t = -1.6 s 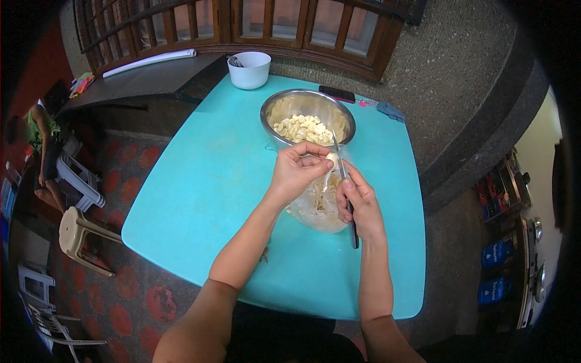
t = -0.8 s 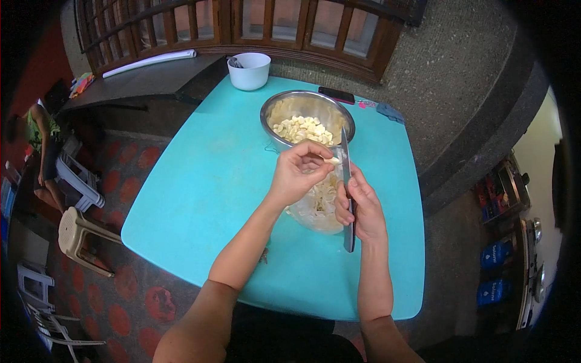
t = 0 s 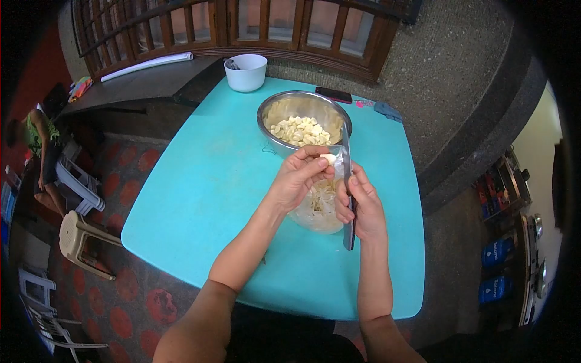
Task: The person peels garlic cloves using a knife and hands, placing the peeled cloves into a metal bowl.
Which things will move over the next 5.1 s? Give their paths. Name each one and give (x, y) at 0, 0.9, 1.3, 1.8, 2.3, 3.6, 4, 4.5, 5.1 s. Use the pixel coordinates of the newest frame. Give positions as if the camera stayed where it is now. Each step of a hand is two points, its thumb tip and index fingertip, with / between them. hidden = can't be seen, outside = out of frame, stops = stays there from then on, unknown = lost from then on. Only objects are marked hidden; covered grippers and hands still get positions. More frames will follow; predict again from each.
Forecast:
garlic clove: (328, 159) (331, 163) (327, 160) (324, 159) (319, 155) (322, 163) (313, 156) (316, 156) (319, 169)
left hand: (322, 160)/(325, 152) (334, 170)/(328, 161) (325, 164)/(325, 155) (326, 166)/(325, 150) (323, 166)/(320, 146) (324, 170)/(316, 131) (321, 165)/(307, 131) (323, 163)/(317, 151) (328, 172)/(322, 168)
right hand: (354, 175)/(342, 160) (348, 179)/(339, 161) (350, 180)/(338, 162) (342, 181)/(337, 163) (350, 179)/(343, 161) (341, 180)/(331, 166) (353, 178)/(344, 163) (339, 183)/(336, 168) (335, 182)/(335, 187)

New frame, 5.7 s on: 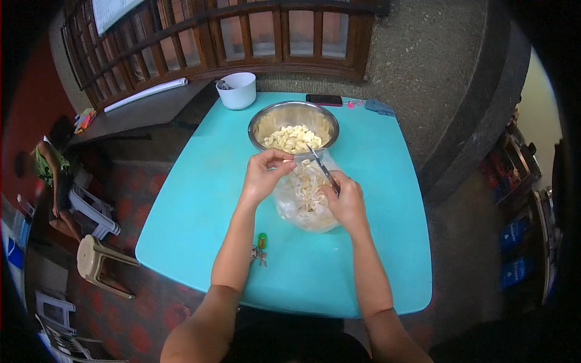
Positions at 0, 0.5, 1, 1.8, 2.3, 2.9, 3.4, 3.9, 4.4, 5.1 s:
black-handled knife: (330, 180) (343, 180) (344, 183) (346, 187) (355, 183) (376, 168) (364, 176) (359, 175) (362, 175) (365, 174)
garlic clove: (288, 162) (312, 162) (307, 165) hidden hidden hidden hidden hidden hidden hidden
left hand: (295, 165)/(291, 160) (318, 157)/(315, 155) (308, 159)/(305, 162) (324, 171)/(325, 158) (322, 171)/(325, 169) (312, 220)/(323, 209) (311, 211)/(319, 204) (317, 187)/(322, 181) (316, 182)/(309, 190) (309, 183)/(317, 164)
right hand: (325, 187)/(330, 180) (328, 179)/(330, 169) (327, 177)/(325, 178) (335, 183)/(329, 195) (348, 188)/(344, 186) (367, 176)/(363, 169) (352, 184)/(357, 171) (354, 181)/(356, 182) (357, 178)/(357, 180) (360, 178)/(360, 180)

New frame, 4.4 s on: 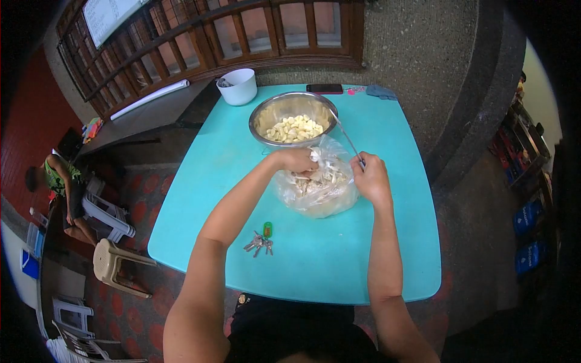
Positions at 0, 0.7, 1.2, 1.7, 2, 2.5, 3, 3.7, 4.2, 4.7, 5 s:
black-handled knife: (360, 158) (362, 157) (366, 157) (364, 155) (362, 156) (367, 155) (371, 156) (351, 158) (352, 158) (354, 157) (345, 157)
clear plastic bag of garlic and skins: (318, 181) (317, 181) (322, 181) (318, 177) (316, 177) (316, 182) (317, 180) (300, 176) (290, 175) stops
left hand: (315, 168)/(309, 177) (308, 169)/(315, 151) (314, 177)/(318, 170) (343, 186)/(343, 183) (338, 193)/(339, 189) (334, 180)/(338, 173) (325, 172)/(328, 170) (324, 165)/(325, 160) (324, 168)/(324, 155) (319, 174)/(320, 154) (321, 166)/(321, 160)
right hand: (355, 161)/(356, 163) (358, 161)/(358, 163) (359, 157)/(361, 160) (357, 159)/(358, 163) (354, 158)/(355, 164) (358, 160)/(359, 163) (364, 159)/(363, 162) (340, 169)/(346, 159) (340, 168)/(344, 163) (343, 166)/(346, 159) (330, 166)/(332, 159)

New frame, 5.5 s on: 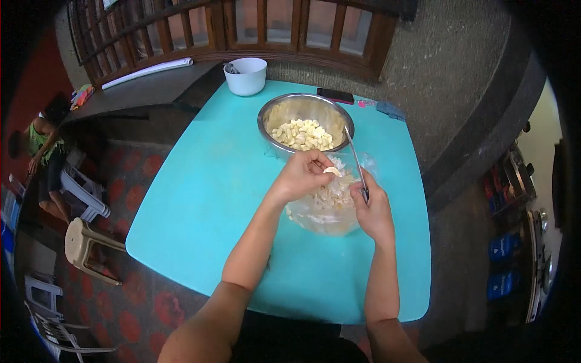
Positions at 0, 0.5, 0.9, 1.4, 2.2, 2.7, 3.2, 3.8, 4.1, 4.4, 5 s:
black-handled knife: (362, 181) (346, 178) (349, 198) (350, 180) (352, 181) (351, 185) stops
left hand: (333, 176)/(330, 169) (337, 167)/(332, 164) (337, 168)/(330, 163) (344, 177)/(337, 171) (341, 166)/(343, 156) (333, 168)/(334, 158) (335, 174)/(340, 160) (338, 171)/(341, 158) (337, 170)/(340, 157) (339, 170)/(341, 157) (334, 165)/(334, 155)
right hand: (352, 190)/(360, 169) (348, 184)/(348, 167) (345, 184)/(342, 167) (353, 178)/(345, 173) (355, 176)/(348, 171) (354, 181)/(346, 167) (351, 184)/(341, 170) (351, 183)/(342, 166) stops

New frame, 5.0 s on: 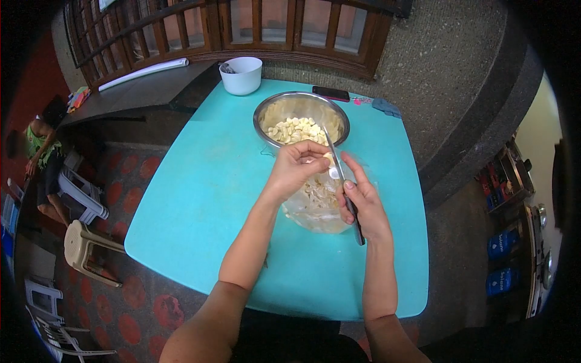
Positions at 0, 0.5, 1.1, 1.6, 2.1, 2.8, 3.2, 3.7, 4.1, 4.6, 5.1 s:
black-handled knife: (343, 181) (345, 180) (344, 180) (345, 181) (346, 180) (348, 181) (344, 181) (345, 179) (348, 182) (356, 185) (361, 186)
clear plastic bag of garlic and skins: (322, 198) (322, 198) (322, 198) (322, 198) (322, 198) (322, 198) (322, 198) (322, 198) (322, 198) (335, 200) (337, 200)
garlic clove: (328, 158) (331, 161) (329, 158) (325, 163) (326, 163) (330, 161) (325, 145) (309, 141) hidden hidden hidden
left hand: (329, 162)/(329, 152) (330, 163)/(332, 153) (332, 162)/(333, 152) (325, 168)/(328, 157) (330, 169)/(326, 161) (332, 166)/(325, 160) (319, 149)/(323, 142) (308, 143)/(309, 134) (297, 117)/(298, 107) (337, 177)/(342, 174) (338, 189)/(348, 190)
right hand: (348, 180)/(341, 160) (347, 179)/(338, 162) (345, 179)/(338, 160) (349, 178)/(339, 161) (352, 176)/(340, 159) (354, 175)/(341, 165) (348, 178)/(337, 163) (350, 186)/(345, 168) (354, 190)/(349, 176) (363, 189)/(356, 186) (369, 190)/(364, 194)

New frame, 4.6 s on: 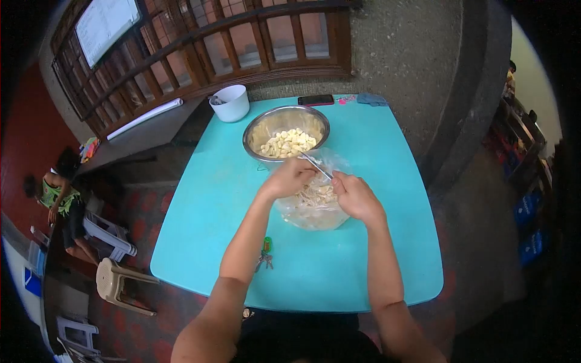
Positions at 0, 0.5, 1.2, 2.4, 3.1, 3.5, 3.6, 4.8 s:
black-handled knife: (330, 178) (338, 178) (338, 177) (333, 172) (329, 174) (323, 172) (320, 173) (316, 175)
left hand: (314, 175)/(320, 171) (318, 186)/(329, 185) (337, 196)/(332, 195) (313, 187)/(320, 163) (313, 179)/(311, 166) (312, 180)/(306, 170) (313, 180)/(306, 171) (308, 170)/(305, 163)
right hand: (336, 179)/(333, 179) (345, 180)/(344, 185) (345, 180)/(344, 179) (339, 176)/(336, 172) (333, 173)/(333, 160) (324, 174)/(321, 164) (323, 174)/(320, 166) (316, 178)/(311, 168)

